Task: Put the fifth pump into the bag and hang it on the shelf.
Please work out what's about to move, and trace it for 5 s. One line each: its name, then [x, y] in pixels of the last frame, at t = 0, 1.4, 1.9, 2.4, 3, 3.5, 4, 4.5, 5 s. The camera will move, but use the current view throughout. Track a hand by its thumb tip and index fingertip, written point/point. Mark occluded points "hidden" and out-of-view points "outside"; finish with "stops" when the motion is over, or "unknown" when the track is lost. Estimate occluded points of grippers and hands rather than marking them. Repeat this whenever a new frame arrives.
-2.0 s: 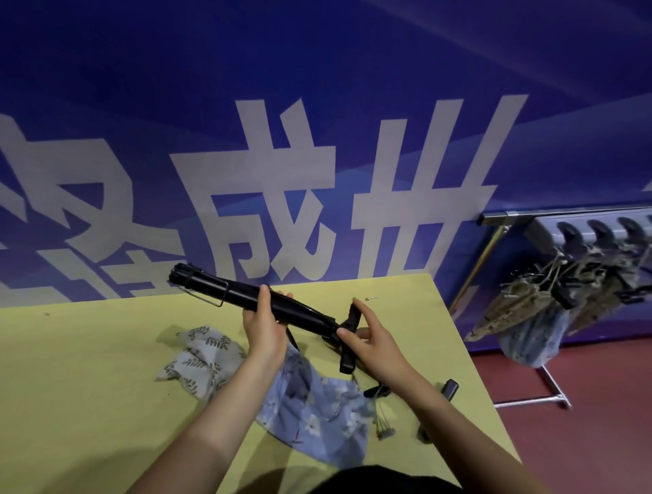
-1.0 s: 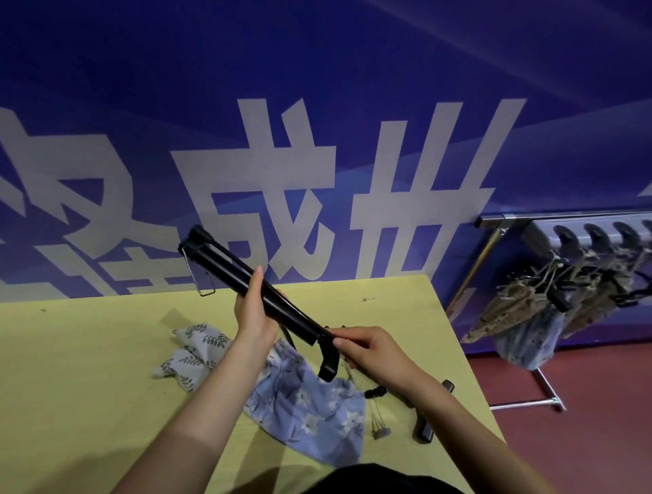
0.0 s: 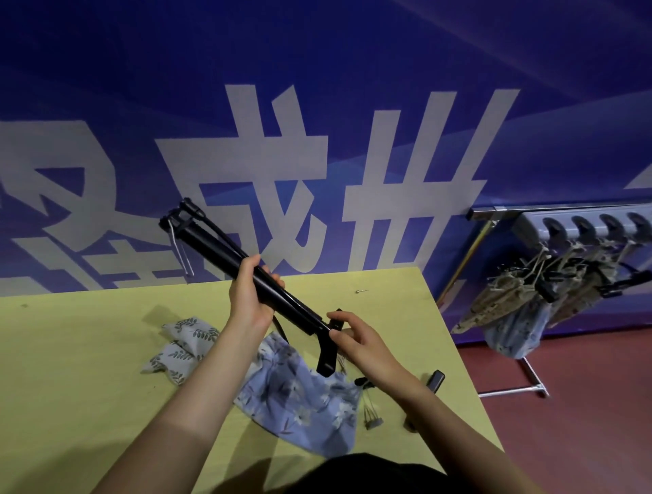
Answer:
black hand pump with T-handle: [257, 282] [263, 284] [297, 304] [296, 346] [318, 363] [302, 362] [289, 327] [271, 299] [295, 305]
beige leaf-print drawstring bag: [185, 349] [185, 349] [185, 349] [185, 349] [191, 370] [215, 354] [206, 394] [224, 398] [241, 372]
left hand: [265, 255]/[262, 266] [237, 251]/[249, 260] [266, 284]/[276, 277] [212, 274]/[227, 276] [217, 358]/[205, 377] [223, 296]/[234, 304] [239, 319]/[220, 341] [226, 318]/[213, 342] [246, 289]/[243, 314]
right hand: [331, 328]/[326, 315] [329, 308]/[327, 323] [296, 308]/[304, 316] [265, 318]/[275, 340] [270, 339]/[294, 355] [240, 346]/[264, 353] [251, 352]/[255, 323] [336, 265]/[347, 239] [339, 248]/[327, 256]

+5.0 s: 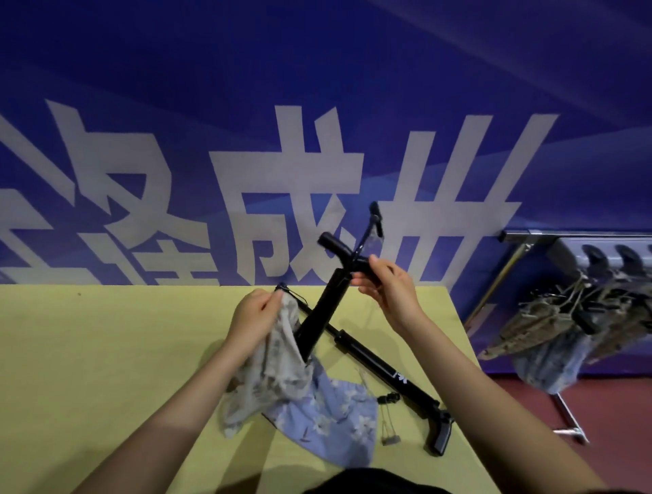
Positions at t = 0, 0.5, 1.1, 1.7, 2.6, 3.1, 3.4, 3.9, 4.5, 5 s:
black hand pump with T-handle: [324, 311] [311, 317] [313, 317] [294, 327] [299, 327] [312, 329] [324, 327] [333, 323] [316, 317] [295, 315]
beige leaf-print drawstring bag: [270, 369] [279, 360] [297, 354] [284, 359] [292, 363] [300, 368] [313, 370] [316, 363] [293, 339] [297, 342]
left hand: [279, 292]/[273, 316] [282, 260]/[290, 268] [298, 282]/[302, 275] [269, 282]/[277, 273] [267, 278]/[273, 273] [280, 281]/[285, 273] [296, 333]/[288, 328] [272, 288]/[274, 293] [290, 260]/[289, 239] [275, 270]/[276, 270]
right hand: [369, 259]/[357, 266] [340, 284]/[331, 288] [337, 284]/[332, 289] [297, 324]/[305, 340] [330, 283]/[314, 298] [324, 284]/[319, 294] [336, 281]/[329, 290] [352, 289]/[340, 294] [338, 293]/[347, 298] [342, 297]/[347, 307]

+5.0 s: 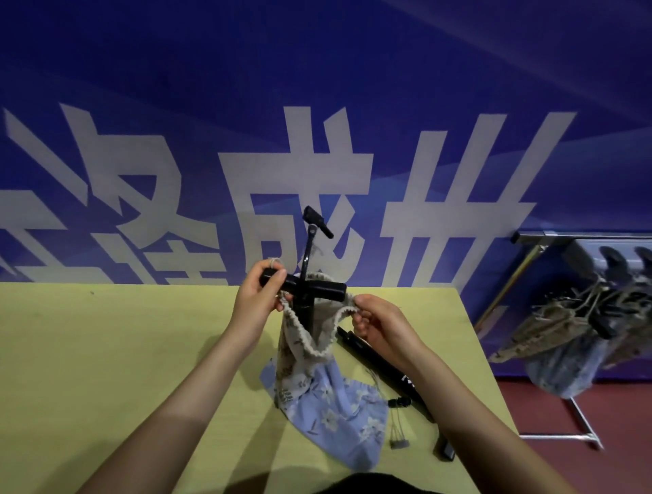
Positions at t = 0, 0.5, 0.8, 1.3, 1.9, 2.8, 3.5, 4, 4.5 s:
black hand pump with T-handle: [304, 318] [302, 315] [315, 312] [309, 303] [315, 294] [334, 322] [513, 300] outside outside
beige leaf-print drawstring bag: [306, 346] [312, 341] [316, 339] [307, 333] [338, 336] [317, 347] [402, 339] [486, 335] [512, 345]
left hand: [283, 272]/[284, 272] [283, 272]/[283, 270] [301, 271]/[298, 271] [287, 259]/[287, 259] [291, 267]/[290, 276] [317, 264]/[324, 270] [460, 218]/[477, 213] [570, 239]/[600, 249] [640, 229]/outside
right hand: [351, 300]/[356, 310] [375, 300]/[379, 310] [387, 271]/[385, 283] [366, 254]/[364, 258] [365, 225]/[355, 218] [355, 300]/[356, 294] [498, 291]/[486, 288] [623, 249]/[628, 254] outside/[631, 249]

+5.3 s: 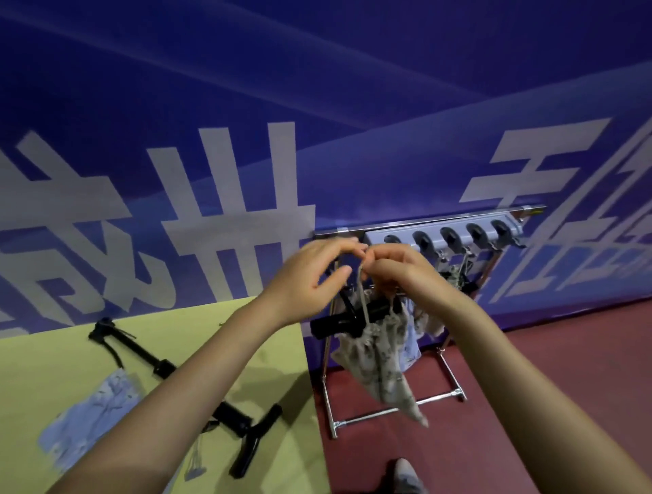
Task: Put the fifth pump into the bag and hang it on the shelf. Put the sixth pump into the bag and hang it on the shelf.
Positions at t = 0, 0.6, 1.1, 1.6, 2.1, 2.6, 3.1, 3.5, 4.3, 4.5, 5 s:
black hand pump with T-handle: [359, 324] [541, 273] [531, 270] [511, 275] [525, 267] [520, 267] hidden hidden hidden hidden hidden
beige leaf-print drawstring bag: [379, 362] [476, 331] [467, 327] [453, 311] stops
blue floral drawstring bag: [90, 420] [90, 420] [90, 420] [90, 420] [90, 420] [90, 420] [90, 420] [90, 420] [108, 445] [114, 441] [73, 394]
left hand: [350, 263]/[363, 253] [514, 255]/[499, 272] [506, 252]/[509, 265] [482, 261]/[474, 263] [494, 248]/[496, 254] [368, 275]/[385, 279] [189, 426]/[198, 433] [154, 452]/[163, 461] [108, 422]/[112, 417] [132, 451]/[134, 431] [99, 375]/[95, 382]
right hand: [365, 264]/[366, 274] [507, 238]/[518, 243] [514, 243]/[518, 249] [495, 247]/[498, 248] [513, 246]/[507, 246] [419, 261]/[421, 267] [257, 372]/[254, 384] [249, 390]/[246, 403] [174, 420]/[186, 413] [181, 433]/[197, 416] [100, 346]/[81, 368]

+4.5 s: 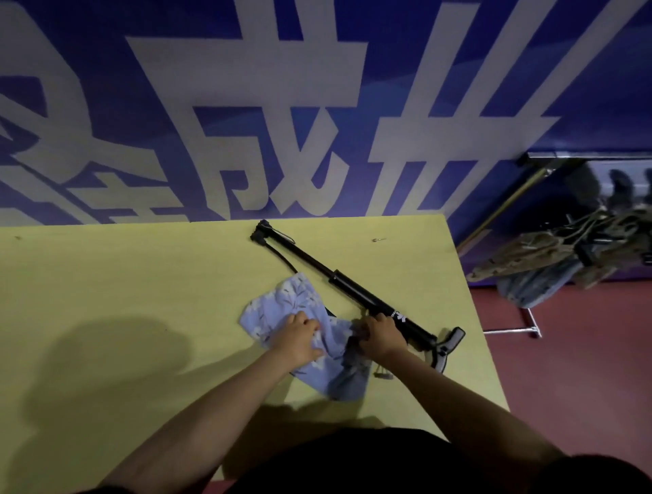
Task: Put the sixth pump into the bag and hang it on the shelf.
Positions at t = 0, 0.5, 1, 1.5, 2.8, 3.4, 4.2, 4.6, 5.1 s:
blue floral drawstring bag: [308, 336] [323, 302] [316, 279] [312, 299] [311, 267] [324, 284] [287, 295] [237, 343] [207, 352]
left hand: [322, 346]/[314, 329] [316, 281]/[320, 289] [294, 255]/[311, 246] [291, 237]/[313, 251] [289, 218]/[316, 230] [307, 236]/[329, 241] [268, 267]/[292, 265] [183, 340]/[215, 333] [121, 344]/[155, 340]
right hand: [363, 340]/[367, 326] [331, 255]/[316, 275] [321, 259]/[307, 250] [317, 270]/[327, 263] [353, 247]/[349, 248] [376, 238]/[377, 238] [301, 275]/[294, 284] [241, 321]/[236, 337] [255, 362]/[259, 370]

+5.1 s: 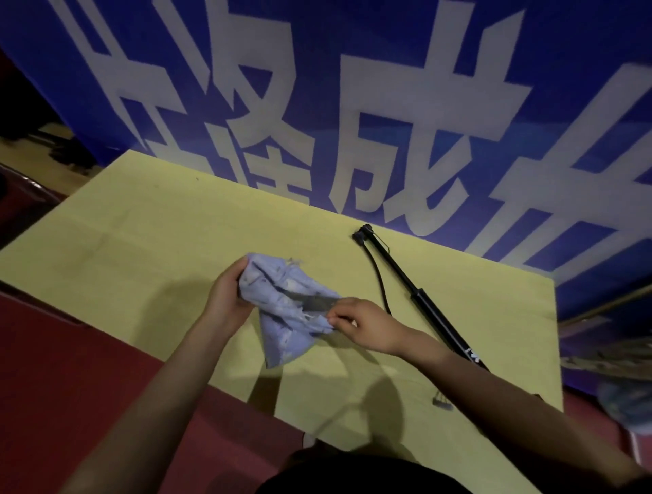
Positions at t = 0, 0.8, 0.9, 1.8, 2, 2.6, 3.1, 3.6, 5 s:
black hand pump with white logo: [434, 314] [434, 314] [437, 316] [476, 303] [498, 299] [551, 342] [541, 333] [518, 318] [571, 271]
blue floral drawstring bag: [287, 309] [334, 296] stops
left hand: [260, 256]/[277, 265] [405, 300]/[408, 290] [419, 318]/[424, 312] [412, 234]/[396, 233] [429, 207]/[405, 203] [485, 235]/[440, 227] [472, 216]/[433, 208] [464, 214]/[429, 210] [583, 237]/[585, 247]
right hand: [334, 321]/[334, 329] [497, 364]/[493, 362] [489, 385]/[492, 377] [541, 363]/[551, 376] [570, 375]/[585, 392] [648, 437]/outside [630, 422]/[642, 435] [598, 394]/[604, 421] [615, 318]/[606, 341]

